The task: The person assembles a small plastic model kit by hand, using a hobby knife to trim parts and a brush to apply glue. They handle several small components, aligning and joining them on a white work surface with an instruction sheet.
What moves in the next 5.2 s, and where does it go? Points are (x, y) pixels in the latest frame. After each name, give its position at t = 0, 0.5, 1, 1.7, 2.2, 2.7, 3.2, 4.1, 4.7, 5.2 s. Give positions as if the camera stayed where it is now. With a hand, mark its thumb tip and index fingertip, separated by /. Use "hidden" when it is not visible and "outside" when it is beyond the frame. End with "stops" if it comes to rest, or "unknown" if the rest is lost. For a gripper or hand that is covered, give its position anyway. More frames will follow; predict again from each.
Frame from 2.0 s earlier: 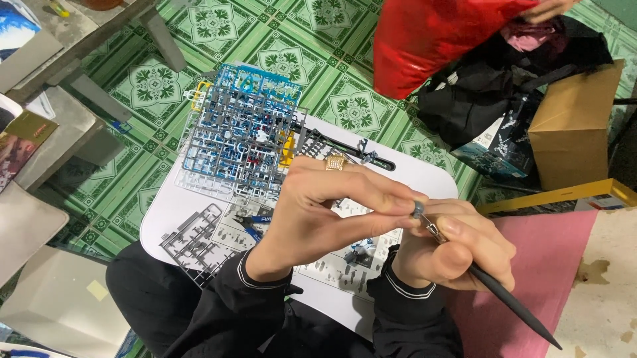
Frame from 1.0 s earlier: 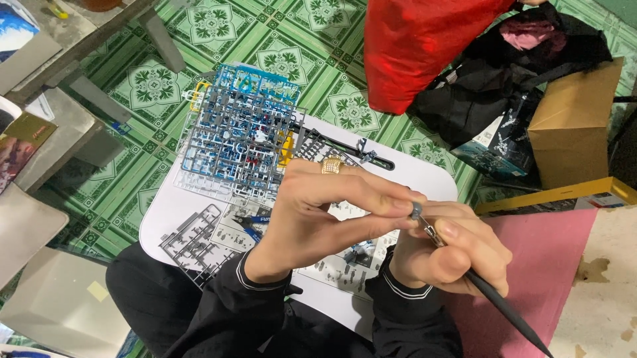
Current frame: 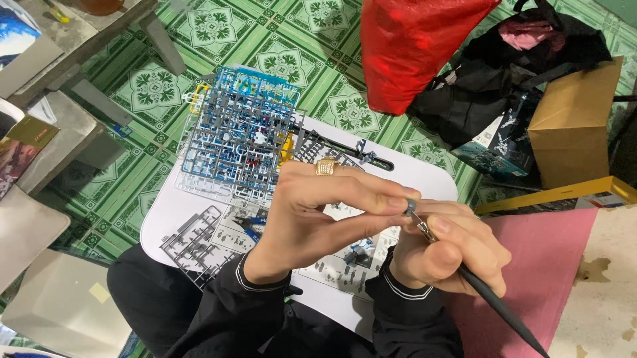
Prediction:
black hobby knife: (482, 289) (492, 270) (481, 287) (454, 284) stops
left hand: (397, 233)/(394, 218) (397, 225)/(396, 206) (398, 224)/(398, 205) (394, 224)/(388, 204) (393, 224)/(391, 201) (396, 224)/(394, 201) stops
right hand: (453, 245)/(444, 226) (464, 251)/(446, 224) (441, 246)/(438, 227) (415, 240)/(426, 227) (418, 238)/(428, 225) (420, 239)/(429, 224) (422, 236)/(430, 221) (423, 236)/(428, 224) (421, 245)/(428, 226) (430, 245)/(433, 226)

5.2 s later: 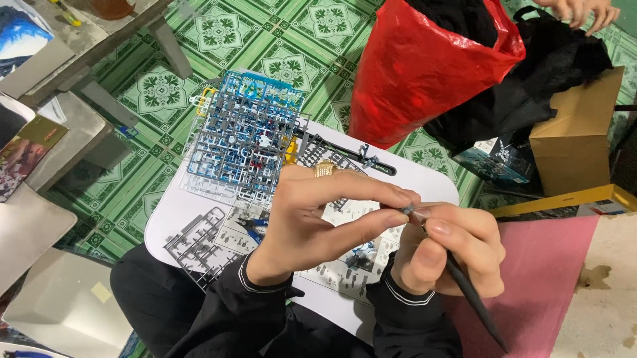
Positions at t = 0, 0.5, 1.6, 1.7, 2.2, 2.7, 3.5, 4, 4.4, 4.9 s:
black hobby knife: (462, 283) (490, 277) (483, 282) (484, 284) (482, 283) (484, 284) (466, 289) (449, 292) stops
small grey plastic model part: (408, 210) (411, 216) (409, 220) (409, 221) (409, 222) (413, 223) (410, 218) stops
left hand: (400, 227)/(402, 204) (400, 233)/(407, 207) (399, 237)/(405, 217) (400, 239)/(407, 216) (401, 240)/(407, 217) (403, 236)/(410, 216) (403, 234)/(401, 217) (402, 239)/(396, 218) (402, 239)/(398, 222) (399, 236)/(398, 215)
right hand: (435, 247)/(437, 229) (460, 242)/(452, 227) (459, 249)/(451, 233) (461, 253)/(457, 233) (461, 259)/(453, 236) (474, 277)/(463, 241) (443, 266)/(454, 249) (419, 256)/(438, 244) (419, 257)/(438, 245) (422, 249)/(440, 237)

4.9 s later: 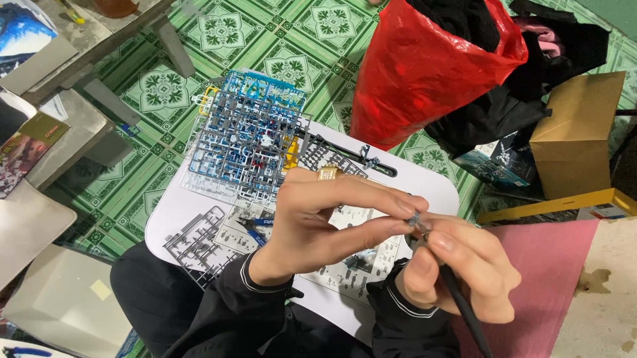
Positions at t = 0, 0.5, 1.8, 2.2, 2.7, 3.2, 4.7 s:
black hobby knife: (456, 292) (477, 285) (462, 265) (464, 264) (496, 283) (498, 281) (482, 278)
left hand: (403, 236)/(402, 216) (405, 228)/(406, 205) (406, 228)/(413, 201) (406, 233)/(413, 207) (401, 230)/(411, 203) (405, 237)/(415, 220) (404, 230)/(410, 210)
right hand: (425, 250)/(443, 238) (466, 266)/(459, 226) (408, 211)/(427, 203) (413, 214)/(428, 205) (486, 264)/(467, 237) (492, 286)/(457, 251) (465, 255)/(449, 234)

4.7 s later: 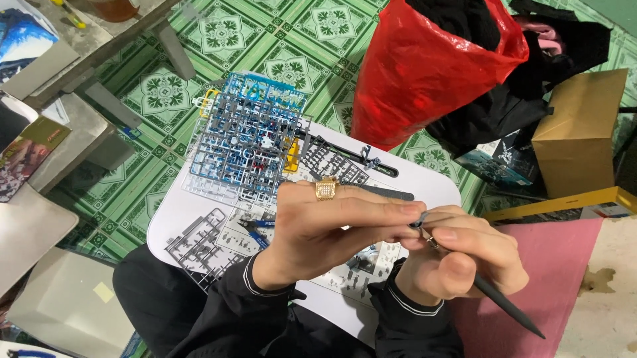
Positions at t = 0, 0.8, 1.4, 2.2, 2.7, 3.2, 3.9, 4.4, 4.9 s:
black hobby knife: (482, 283) (480, 286) (477, 286) (476, 288) (476, 288) (483, 295) stops
small grey plastic model part: (418, 221) (420, 223) (418, 218) (420, 217) (420, 218) (418, 228) (420, 230) (423, 235) (427, 237)
left hand: (403, 234)/(409, 214) (406, 239)/(410, 216) (404, 224)/(409, 213) (399, 229)/(408, 216) (401, 228)/(410, 214) (407, 241)/(414, 218) (412, 249)/(415, 222) (416, 255)/(418, 229) (418, 257)/(421, 231)
right hand: (465, 260)/(449, 239) (470, 267)/(450, 241) (465, 261)/(451, 238) (461, 253)/(452, 237) (463, 255)/(451, 235) (469, 273)/(462, 248) (471, 278)/(461, 249) (461, 282)/(463, 249) (464, 290)/(464, 247)

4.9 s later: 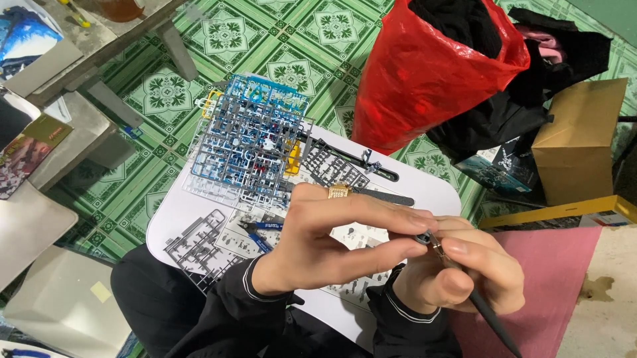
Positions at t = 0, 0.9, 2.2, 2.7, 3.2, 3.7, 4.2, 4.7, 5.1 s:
black hobby knife: (476, 297) (487, 291) (480, 277) (479, 277) (477, 279) (474, 277) (491, 288) (496, 291) (489, 296)
small grey plastic model part: (423, 238) (424, 235) (419, 226) (417, 225) (416, 229) (414, 221) (413, 223) (419, 235) (419, 236)
left hand: (414, 258)/(417, 232) (411, 254)/(418, 228) (409, 247)/(418, 217) (411, 244)/(416, 216) (410, 247)/(414, 226) (407, 242)/(410, 215) (404, 240)/(403, 218) (408, 250)/(412, 229) (411, 253)/(408, 239)
right hand: (460, 291)/(460, 248) (485, 314)/(467, 248) (430, 235)/(466, 230) (431, 238)/(469, 233) (427, 242)/(463, 235) (427, 234)/(460, 228) (467, 263)/(473, 243) (453, 267)/(467, 246) (444, 273)/(458, 255)

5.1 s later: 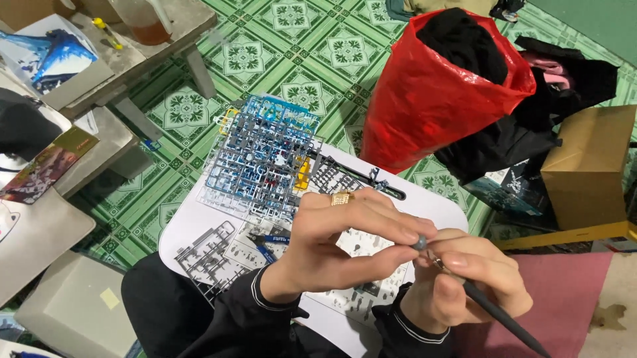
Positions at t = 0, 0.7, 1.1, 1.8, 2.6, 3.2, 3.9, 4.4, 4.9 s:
black hobby knife: (487, 303) (483, 302) (483, 302) (486, 297) (481, 298) (483, 296) (483, 296) (485, 299) (485, 289)
small grey plastic model part: (419, 242) (418, 241) (419, 236) (419, 232) (417, 234) (417, 233) (417, 236) (407, 227) (419, 236)
left hand: (412, 259)/(408, 244) (406, 261)/(401, 249) (404, 258)/(403, 247) (409, 251)/(399, 241) (409, 251)/(402, 239) (407, 252)/(395, 245) (404, 251)/(398, 246) (400, 239)/(404, 224) (405, 244)/(409, 231)
right hand: (445, 281)/(458, 264) (444, 275)/(455, 262) (442, 268)/(453, 255) (444, 265)/(451, 249) (445, 263)/(452, 252) (443, 260)/(452, 250) (441, 264)/(447, 251) (473, 277)/(487, 265) (457, 244)/(456, 226)

